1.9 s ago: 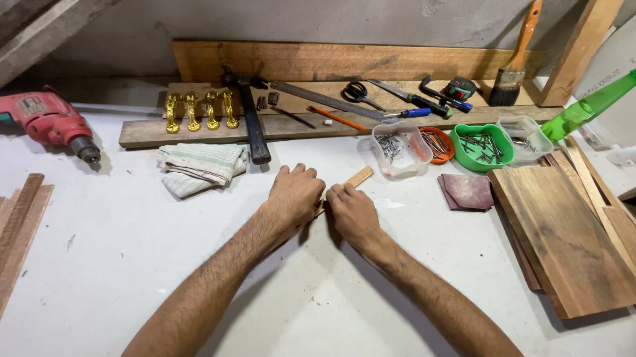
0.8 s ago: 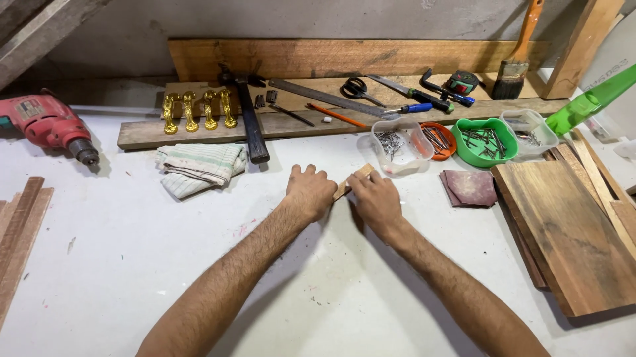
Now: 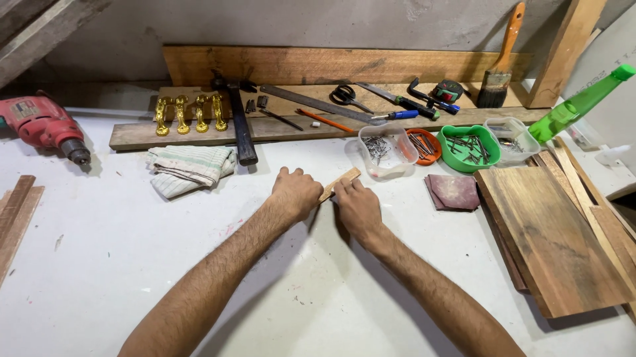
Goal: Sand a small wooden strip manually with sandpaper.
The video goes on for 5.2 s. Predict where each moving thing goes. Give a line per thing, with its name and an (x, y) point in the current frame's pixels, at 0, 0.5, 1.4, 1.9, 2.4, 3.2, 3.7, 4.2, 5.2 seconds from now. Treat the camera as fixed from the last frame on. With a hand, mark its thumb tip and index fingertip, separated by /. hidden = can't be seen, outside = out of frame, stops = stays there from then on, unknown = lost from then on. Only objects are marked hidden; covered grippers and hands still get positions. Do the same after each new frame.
thin light wooden strip: (292, 220) (277, 224) (246, 220) (243, 222) stops
small folded maroon sandpaper: (336, 197) (328, 200) (330, 239) (277, 245) (278, 249) (260, 240) (302, 260) (296, 251) (274, 245)
left hand: (304, 206)/(304, 205) (300, 215)/(294, 212) (260, 233)/(267, 226) (253, 233)/(258, 229) (251, 233)/(258, 216) stops
right hand: (347, 189)/(344, 184) (335, 192)/(334, 190) (329, 230)/(317, 223) (282, 242)/(272, 236) (282, 249)/(274, 243) (270, 238)/(256, 239) (301, 261)/(295, 256) (300, 247)/(291, 241) (278, 242)/(274, 235)

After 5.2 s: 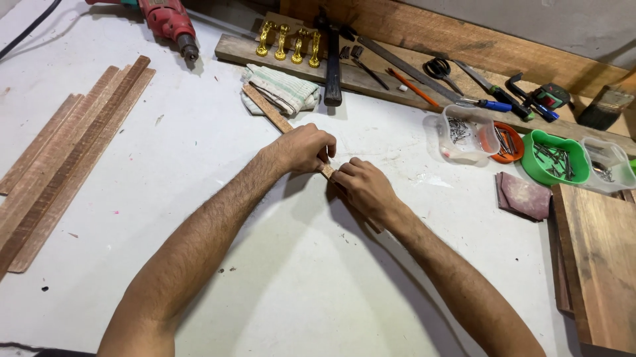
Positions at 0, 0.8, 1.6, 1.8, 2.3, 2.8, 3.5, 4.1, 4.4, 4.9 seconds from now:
thin light wooden strip: (312, 157) (317, 158) (320, 170) (306, 184) (316, 195) (306, 197) (308, 198) stops
small folded maroon sandpaper: (335, 186) (352, 205) (455, 193) (436, 189) (384, 192) (312, 203) (333, 202) (303, 208) (309, 207) (279, 200)
left hand: (318, 164)/(326, 157) (321, 165)/(327, 158) (329, 173)/(330, 172) (330, 187)/(325, 186) (327, 196)/(327, 192) (278, 206)/(275, 203) (270, 208)/(273, 208) (267, 204)/(269, 195) (265, 203)/(269, 197) (268, 190)/(265, 185)
right hand: (339, 184)/(338, 177) (356, 203)/(347, 194) (459, 186)/(451, 176) (434, 186)/(426, 172) (387, 192)/(381, 182) (314, 206)/(308, 192) (330, 202)/(325, 193) (313, 211)/(297, 202) (318, 218)/(303, 208) (295, 209)/(274, 198)

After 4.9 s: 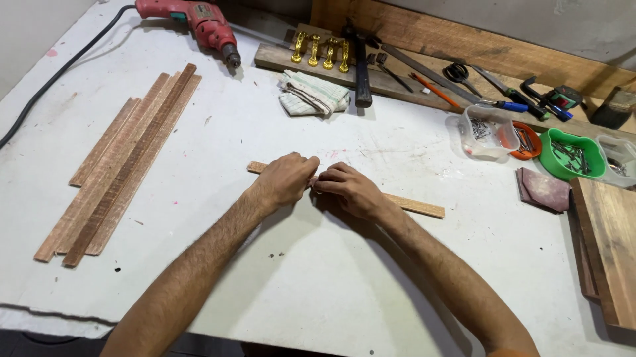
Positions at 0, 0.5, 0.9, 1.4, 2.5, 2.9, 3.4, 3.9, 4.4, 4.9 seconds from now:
thin light wooden strip: (344, 189) (343, 182) (341, 182) (338, 181) (333, 166) (335, 169) (356, 171) (358, 176) stops
small folded maroon sandpaper: (318, 188) (348, 192) (350, 190) (353, 191) (259, 165) (268, 163) (273, 161) (291, 165) (272, 162) (285, 167)
left hand: (310, 178)/(307, 174) (307, 167)/(305, 169) (306, 170)/(302, 170) (305, 169)/(301, 170) (238, 133)/(248, 137) (240, 125)/(243, 132) (257, 158)/(250, 144) (258, 165)/(253, 155) (260, 162)/(253, 161) (263, 163)/(255, 163)
right hand: (333, 196)/(314, 186) (356, 199)/(344, 191) (362, 197)/(345, 189) (364, 194)/(347, 189) (270, 161)/(253, 158) (276, 162)/(261, 155) (283, 165)/(268, 156) (299, 170)/(286, 161) (277, 161)/(266, 155) (291, 165)/(278, 158)

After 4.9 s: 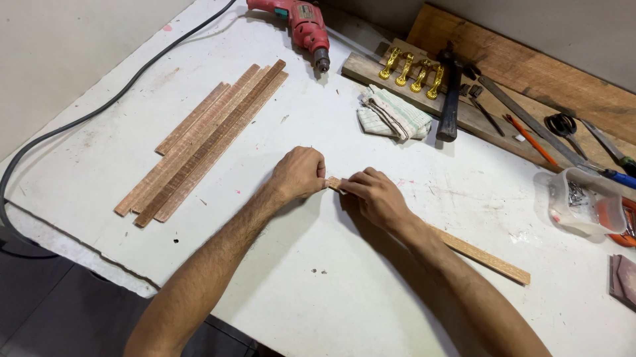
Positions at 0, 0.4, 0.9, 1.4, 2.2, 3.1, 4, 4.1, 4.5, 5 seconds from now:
small folded maroon sandpaper: (345, 194) (364, 204) (340, 187) (388, 207) (403, 219) (403, 222) (393, 216) (381, 206) (414, 226) (376, 211)
left hand: (325, 185)/(317, 183) (317, 181)/(319, 181) (329, 185)/(325, 178) (337, 178)/(339, 184) (369, 208)/(346, 195) (374, 206)/(376, 209) (370, 200)/(379, 195) (373, 200)/(381, 188) (356, 194)/(373, 192) (366, 197)/(374, 190)
right hand: (351, 195)/(341, 185) (373, 210)/(361, 199) (343, 191)/(334, 181) (393, 213)/(383, 203) (409, 225)/(398, 213) (409, 226)/(399, 214) (400, 219)/(391, 207) (382, 209)/(376, 199) (422, 233)/(410, 222) (394, 221)/(376, 208)

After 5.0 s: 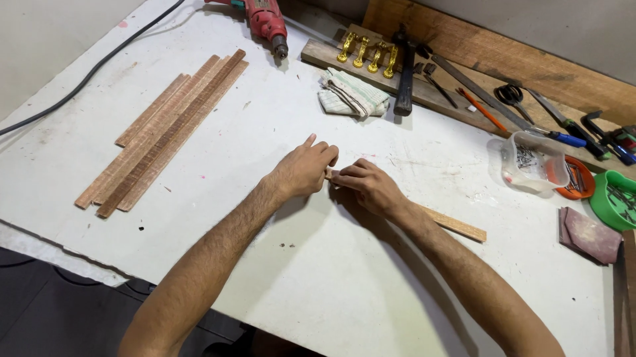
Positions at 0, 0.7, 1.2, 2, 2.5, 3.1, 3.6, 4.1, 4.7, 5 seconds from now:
thin light wooden strip: (384, 195) (383, 199) (376, 196) (367, 200) (373, 185) (389, 168) (400, 156) (419, 163) (437, 162) (441, 158)
small folded maroon sandpaper: (335, 181) (374, 203) (416, 214) (395, 213) (374, 179) (428, 170) (431, 158) (454, 163) (476, 158) (461, 156)
left hand: (322, 168)/(329, 161) (340, 180)/(339, 177) (332, 179)/(330, 179) (336, 182)/(331, 175) (333, 181)/(337, 169) (346, 165)/(340, 157) (347, 151)/(342, 148) (368, 163)/(367, 150) (387, 145)/(389, 142) (387, 149)/(393, 141)
right hand: (352, 189)/(334, 178) (385, 210)/(371, 200) (419, 219)/(409, 211) (390, 225)/(387, 208) (378, 188)/(372, 176) (428, 165)/(422, 156) (433, 163)/(427, 154) (457, 164)/(451, 157) (469, 161)/(469, 150) (467, 162)/(463, 148)

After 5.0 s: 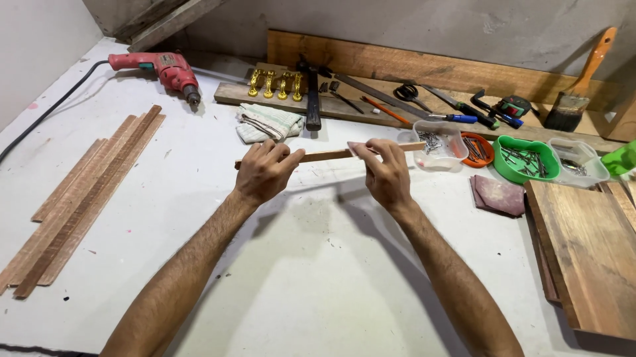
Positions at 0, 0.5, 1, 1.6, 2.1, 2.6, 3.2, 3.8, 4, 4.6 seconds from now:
thin light wooden strip: (330, 155) (395, 124) (527, 155) (513, 160) (382, 142) (154, 154) (65, 181) (93, 173) stops
small folded maroon sandpaper: (356, 150) (439, 155) (541, 216) (545, 220) (549, 223) stops
left hand: (297, 160)/(299, 151) (337, 163)/(332, 150) (461, 197)/(455, 193) (450, 200)/(444, 193) (340, 177)/(336, 165) (141, 199)/(134, 186) (65, 223)/(49, 208) (188, 184)/(185, 175) (270, 186)/(267, 176) (382, 203)/(375, 196)
right hand: (368, 153)/(359, 143) (443, 151)/(445, 140) (549, 206)/(551, 198) (552, 200)/(562, 188) (396, 148)/(388, 133) (193, 137)/(187, 138) (121, 154)/(106, 156) (228, 166)/(222, 157) (310, 178)/(305, 167) (441, 202)/(440, 188)

